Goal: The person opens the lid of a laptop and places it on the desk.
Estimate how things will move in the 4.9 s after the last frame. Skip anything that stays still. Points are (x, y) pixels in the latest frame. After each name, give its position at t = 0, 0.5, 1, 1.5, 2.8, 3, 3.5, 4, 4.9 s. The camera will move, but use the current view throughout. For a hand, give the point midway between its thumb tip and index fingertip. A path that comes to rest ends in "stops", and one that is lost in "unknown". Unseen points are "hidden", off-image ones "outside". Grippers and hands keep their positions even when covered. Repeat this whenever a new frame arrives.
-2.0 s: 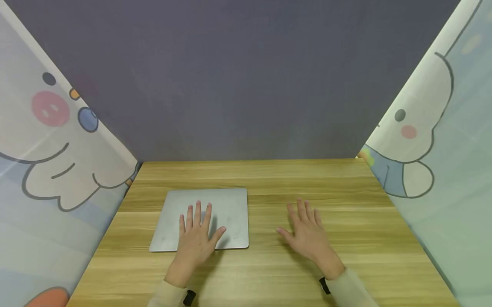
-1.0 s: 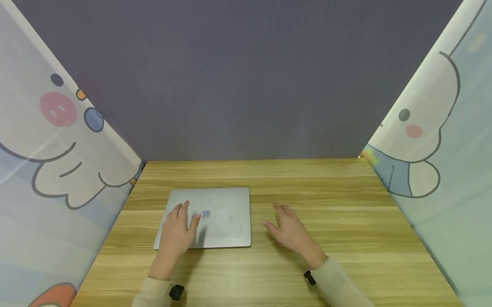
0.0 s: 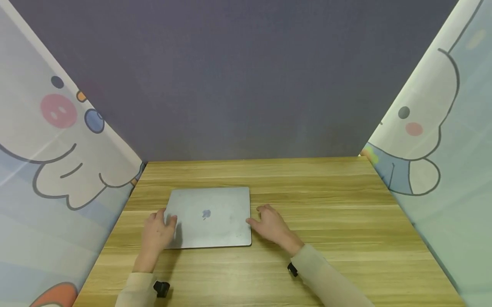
silver laptop: (207, 216) (207, 216) (207, 216) (206, 215) (217, 212) (224, 211) (237, 209) (253, 210) (262, 214)
left hand: (164, 217) (159, 223) (160, 226) (161, 226) (172, 225) (178, 225) (193, 222) (208, 223) (219, 228)
right hand: (251, 218) (248, 223) (245, 229) (244, 228) (260, 219) (265, 218) (281, 217) (297, 219) (308, 225)

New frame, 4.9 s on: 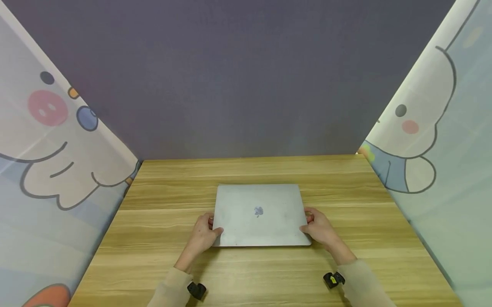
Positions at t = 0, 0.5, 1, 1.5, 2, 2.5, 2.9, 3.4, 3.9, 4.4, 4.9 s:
left hand: (215, 227) (215, 231) (214, 231) (214, 231) (220, 239) (218, 242) (217, 242) (218, 242) (218, 240) (220, 238) unknown
right hand: (304, 223) (304, 225) (304, 226) (303, 226) (291, 231) (281, 242) (284, 243) (292, 242) stops

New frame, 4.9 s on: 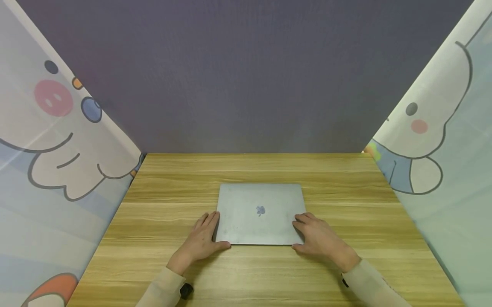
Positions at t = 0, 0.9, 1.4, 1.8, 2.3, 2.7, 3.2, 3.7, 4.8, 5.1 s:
right hand: (296, 240) (295, 240) (296, 240) (297, 240) (297, 240) (299, 238) (300, 234) (301, 225) (302, 202) (302, 198)

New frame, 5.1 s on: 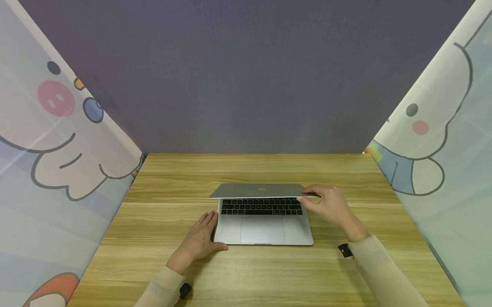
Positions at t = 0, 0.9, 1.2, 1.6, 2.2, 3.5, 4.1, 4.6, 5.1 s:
silver laptop: (262, 211) (263, 209) (263, 208) (263, 206) (263, 202) (262, 199) stops
right hand: (303, 199) (301, 183) (301, 178) (302, 173) (301, 163) (301, 155) (301, 156) (303, 156) (307, 150)

